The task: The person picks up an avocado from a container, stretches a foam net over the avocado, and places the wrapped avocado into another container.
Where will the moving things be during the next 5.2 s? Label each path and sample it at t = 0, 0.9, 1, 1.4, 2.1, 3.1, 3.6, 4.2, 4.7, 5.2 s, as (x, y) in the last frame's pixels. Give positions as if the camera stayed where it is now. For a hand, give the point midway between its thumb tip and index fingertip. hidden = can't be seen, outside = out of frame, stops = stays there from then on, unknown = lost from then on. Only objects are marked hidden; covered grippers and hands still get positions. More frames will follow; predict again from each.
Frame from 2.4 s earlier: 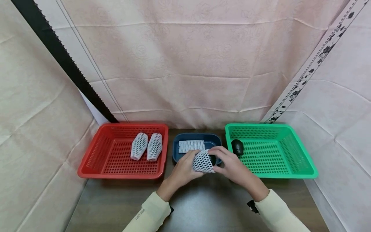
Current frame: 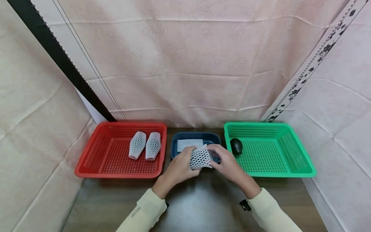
white foam net: (201, 158) (166, 135) (159, 131) (145, 127) (127, 128) (124, 142) (126, 145) (125, 146) stops
dark avocado: (198, 159) (163, 138) (157, 134) (143, 129) (126, 129) (124, 142) (126, 145) stops
left hand: (198, 157) (165, 136) (159, 132) (144, 127) (123, 129) (121, 137) (123, 139) (121, 140) (122, 133) (133, 129)
right hand: (206, 154) (192, 158) (187, 161) (172, 169) (161, 178) (162, 180) (162, 180) (162, 181) (162, 181) (170, 176)

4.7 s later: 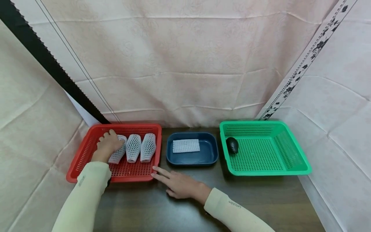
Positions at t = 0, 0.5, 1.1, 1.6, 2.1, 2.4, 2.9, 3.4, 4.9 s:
left hand: (115, 135) (127, 130) (143, 137) (158, 148) (176, 155) (182, 160) (184, 164) (182, 165) (179, 164)
right hand: (157, 183) (165, 178) (182, 167) (210, 156) (230, 146) (232, 147) (232, 146) (229, 139) (234, 140)

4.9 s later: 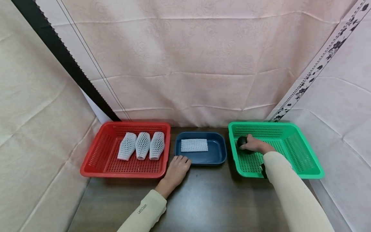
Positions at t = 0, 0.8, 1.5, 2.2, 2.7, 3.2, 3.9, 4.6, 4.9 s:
dark avocado: (243, 143) (243, 140) (230, 151) (212, 176) (209, 185) (209, 185) (210, 185) (213, 184) (213, 184)
right hand: (243, 141) (240, 140) (225, 150) (209, 176) (207, 184) (206, 184) (206, 183) (210, 172) (209, 164)

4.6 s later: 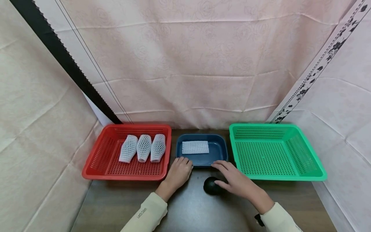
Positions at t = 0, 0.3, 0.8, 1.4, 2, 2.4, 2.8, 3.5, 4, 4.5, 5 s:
white foam net: (195, 147) (195, 147) (195, 147) (199, 147) (200, 145) (201, 142) (202, 140) (205, 143) (209, 150) (207, 152) (204, 153)
left hand: (191, 165) (192, 158) (197, 150) (196, 147) (195, 146) (195, 143) (195, 142) (197, 145) (204, 146) (203, 144) (196, 140)
right hand: (211, 173) (210, 166) (207, 159) (206, 159) (207, 159) (209, 155) (212, 147) (208, 144) (210, 149) (211, 153) (213, 157)

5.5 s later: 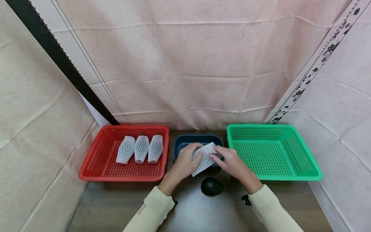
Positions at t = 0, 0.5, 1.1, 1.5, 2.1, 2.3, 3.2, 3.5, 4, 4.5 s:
white foam net: (203, 159) (204, 158) (201, 158) (202, 158) (202, 156) (202, 156) (196, 156) stops
left hand: (202, 149) (201, 148) (196, 147) (199, 150) (201, 157) (199, 157) (193, 157) stops
right hand: (208, 155) (208, 155) (209, 157) (208, 154) (208, 153) (212, 153) (208, 181) (208, 184) stops

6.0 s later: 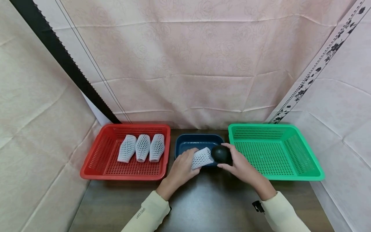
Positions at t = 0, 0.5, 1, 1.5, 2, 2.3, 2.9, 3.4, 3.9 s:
dark avocado: (221, 154) (219, 158) (216, 159) (214, 160) (209, 162) (207, 161) (209, 158) (204, 159) (204, 160)
left hand: (198, 158) (202, 159) (201, 160) (203, 161) (205, 162) (203, 160) (200, 159) stops
right hand: (218, 154) (215, 157) (213, 160) (212, 161) (208, 161) (211, 159) (214, 156) (211, 159) (206, 159)

